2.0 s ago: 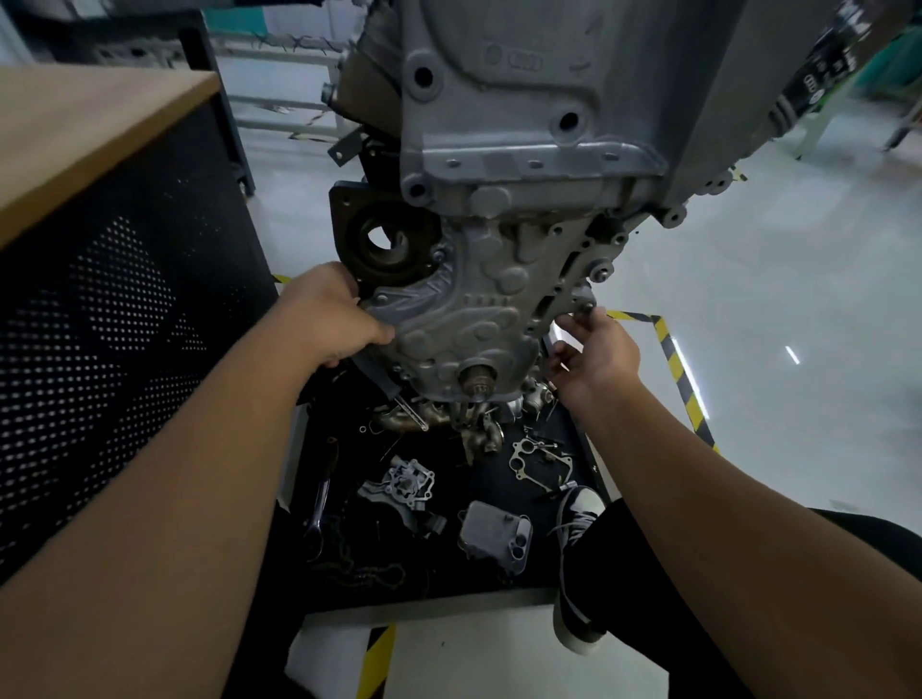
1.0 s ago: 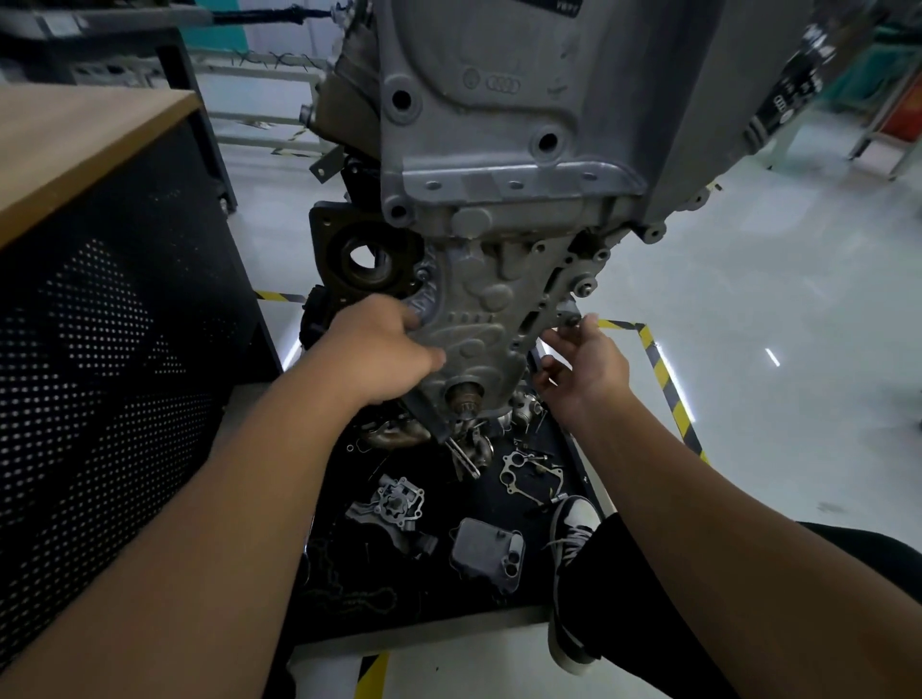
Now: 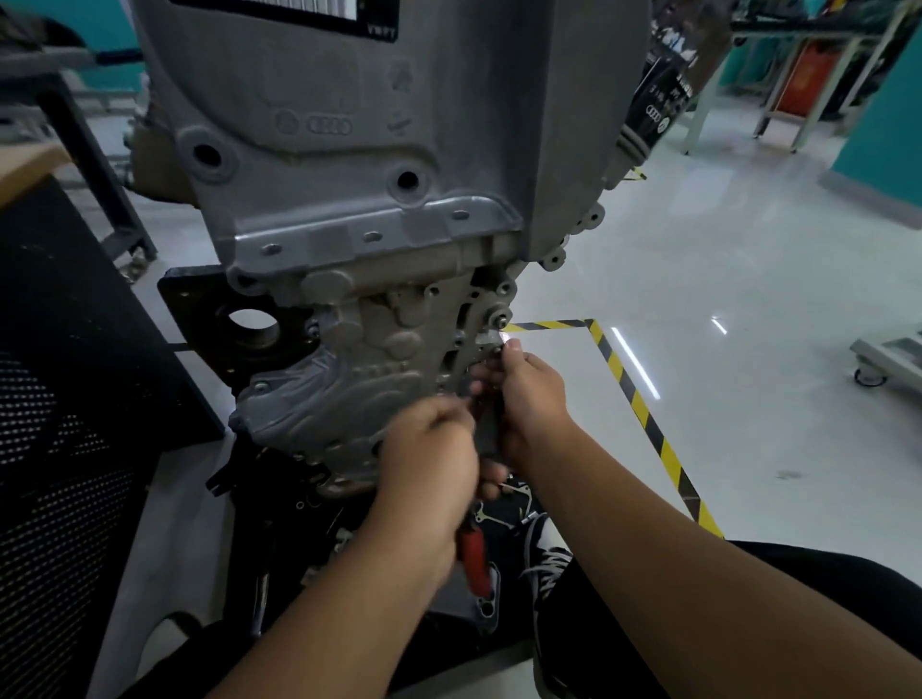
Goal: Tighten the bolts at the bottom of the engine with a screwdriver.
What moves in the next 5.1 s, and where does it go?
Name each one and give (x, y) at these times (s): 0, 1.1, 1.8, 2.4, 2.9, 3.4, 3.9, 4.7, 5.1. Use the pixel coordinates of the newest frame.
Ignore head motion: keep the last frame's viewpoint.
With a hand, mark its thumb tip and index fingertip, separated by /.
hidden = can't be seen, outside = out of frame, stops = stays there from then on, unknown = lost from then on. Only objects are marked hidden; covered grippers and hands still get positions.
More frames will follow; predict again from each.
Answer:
red-handled ratchet wrench: (473, 555) (541, 572) (525, 563) (522, 562) (519, 563) stops
left hand: (460, 416)/(483, 410) (515, 418)/(502, 411) (510, 415)/(504, 410) (509, 414)/(506, 409) (509, 417)/(501, 410) stops
right hand: (507, 343)/(487, 364) (505, 347)/(481, 370) (503, 352)/(473, 369) stops

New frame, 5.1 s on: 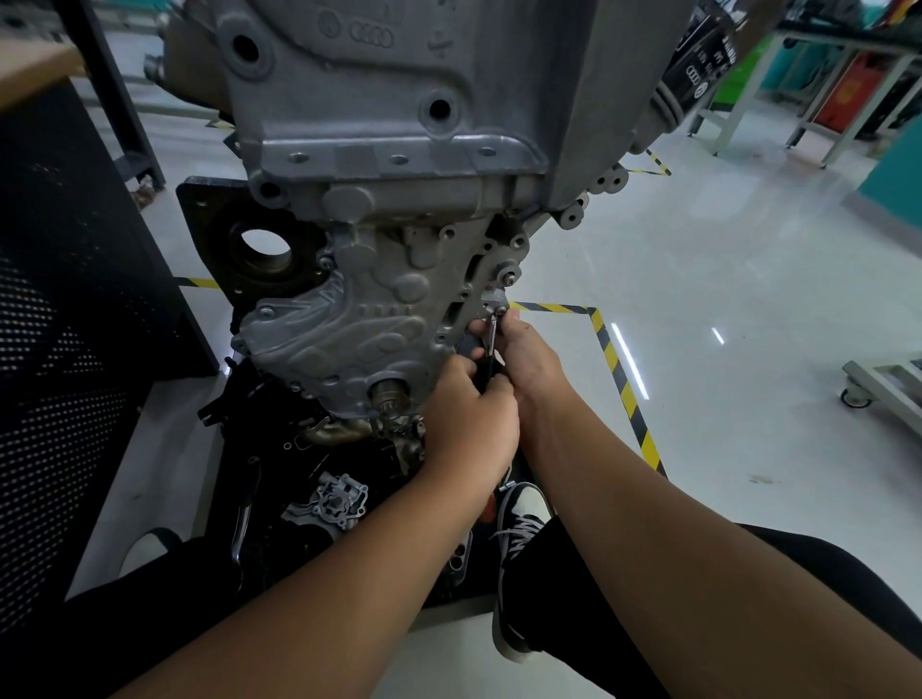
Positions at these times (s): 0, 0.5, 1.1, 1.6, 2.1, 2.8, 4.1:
black-handled screwdriver: (484, 370) (487, 371) (488, 372) (491, 372) (498, 376) (503, 374) (495, 368)
red-handled ratchet wrench: (488, 507) (486, 508) (487, 509) (492, 509) (521, 500) (563, 486) hidden
left hand: (498, 373)/(493, 367) (501, 374)/(499, 372) (503, 373)/(500, 369) (501, 373)/(498, 371) (507, 372)/(510, 371) (518, 370)/(524, 379) (488, 374)/(493, 362)
right hand: (506, 308)/(468, 328) (504, 307)/(474, 322) (505, 310)/(478, 321) (500, 305)/(476, 324) (501, 308)/(492, 334) (497, 303)/(497, 331) (506, 308)/(477, 326)

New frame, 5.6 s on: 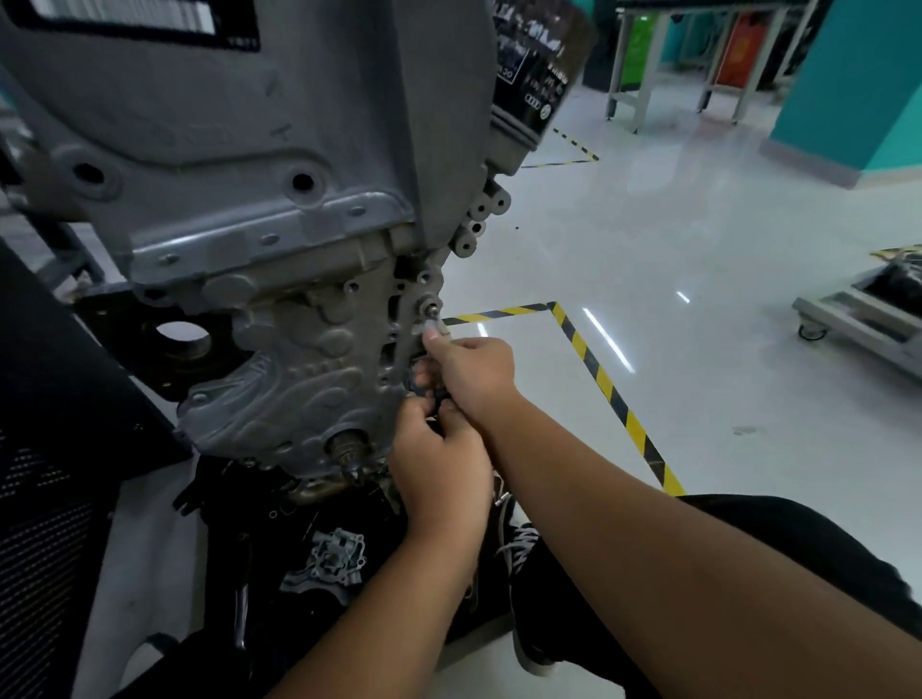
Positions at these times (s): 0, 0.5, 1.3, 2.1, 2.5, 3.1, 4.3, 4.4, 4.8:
left hand: (441, 401)/(454, 405) (444, 404)/(458, 410) (436, 404)/(449, 403) (442, 403)/(455, 400) (442, 405)/(455, 403) (440, 403)/(448, 400) (443, 397)/(450, 395) (441, 398)/(448, 395) (445, 408)/(447, 380)

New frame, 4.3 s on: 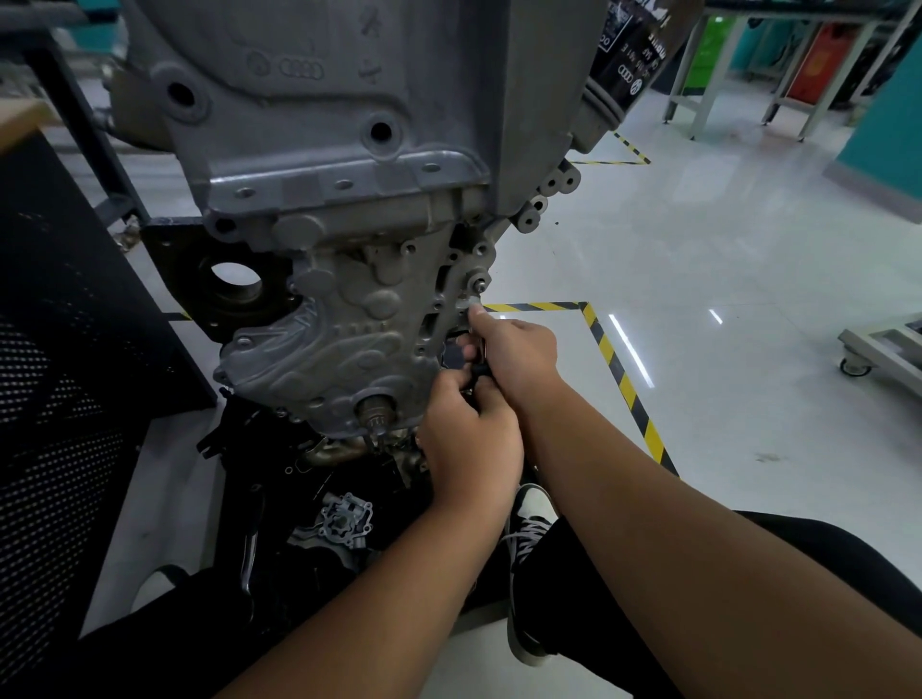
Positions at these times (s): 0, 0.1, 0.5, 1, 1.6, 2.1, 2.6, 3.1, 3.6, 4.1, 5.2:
black-handled screwdriver: (475, 380) (476, 381) (478, 382) (497, 405) (493, 415) (486, 438) (494, 378) (496, 372) (504, 373) (515, 365) (511, 385)
red-handled ratchet wrench: hidden hidden hidden hidden hidden (396, 575) (486, 455) (511, 466) (522, 464) (500, 430) (499, 435)
left hand: (480, 373)/(487, 373) (477, 374)/(485, 372) (481, 385)/(486, 357) (538, 436)/(522, 397) (474, 470)/(501, 442) (424, 418)/(410, 431) (480, 322)/(493, 329) (485, 321)/(482, 331) stops
right hand: (474, 313)/(465, 347) (473, 312)/(466, 342) (463, 320)/(465, 344) (476, 315)/(473, 333) (493, 365)/(468, 389) (450, 383)/(457, 386) (477, 367)/(472, 328) (476, 364)/(467, 325) (493, 370)/(469, 316) (510, 371)/(491, 355) (474, 358)/(502, 370)

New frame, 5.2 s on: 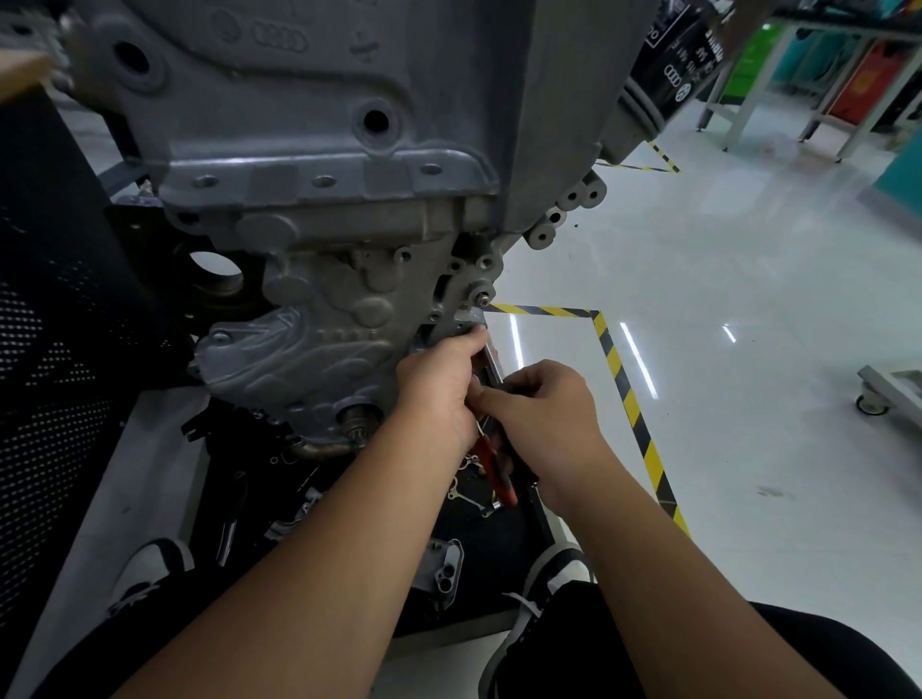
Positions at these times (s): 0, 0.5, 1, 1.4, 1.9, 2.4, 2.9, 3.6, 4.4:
black-handled screwdriver: (507, 411) (505, 436) (515, 437) (517, 435) (517, 408) (527, 402) (513, 417) (522, 399) (542, 385)
red-handled ratchet wrench: (490, 458) (505, 484) (490, 460) (475, 458) (494, 457) (506, 453) (496, 459) (492, 453) (499, 449)
right hand: (469, 378)/(499, 392) (476, 382)/(486, 402) (494, 380)/(482, 411) (507, 388)/(483, 420) (498, 379)/(500, 394) (488, 382)/(513, 387) (506, 378)/(492, 397) (492, 387)/(503, 387) (520, 377)/(530, 376)

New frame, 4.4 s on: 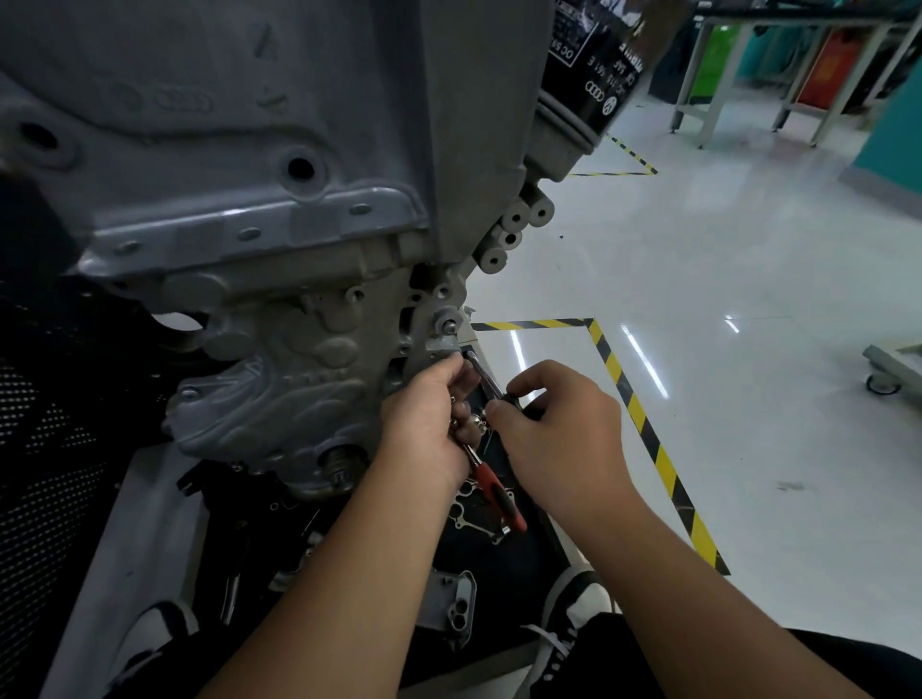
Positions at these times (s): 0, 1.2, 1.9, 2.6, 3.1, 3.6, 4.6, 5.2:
black-handled screwdriver: (519, 409) (477, 434) (446, 446) (450, 450) (447, 450) (450, 460) (450, 467) (453, 471)
red-handled ratchet wrench: (487, 478) (459, 530) (447, 542) (426, 543) (426, 544) (433, 548) stops
left hand: (466, 360)/(471, 367) (482, 372)/(497, 391) (449, 389)/(459, 402) (459, 385)/(470, 390) (464, 387)/(471, 388) (465, 392)/(469, 392) stops
right hand: (497, 402)/(505, 401) (514, 331)/(514, 358) (453, 353)/(445, 380) (453, 358)/(429, 377) (453, 359)/(427, 380) (456, 362)/(428, 377) (464, 358)/(430, 383) (456, 355)/(430, 384)

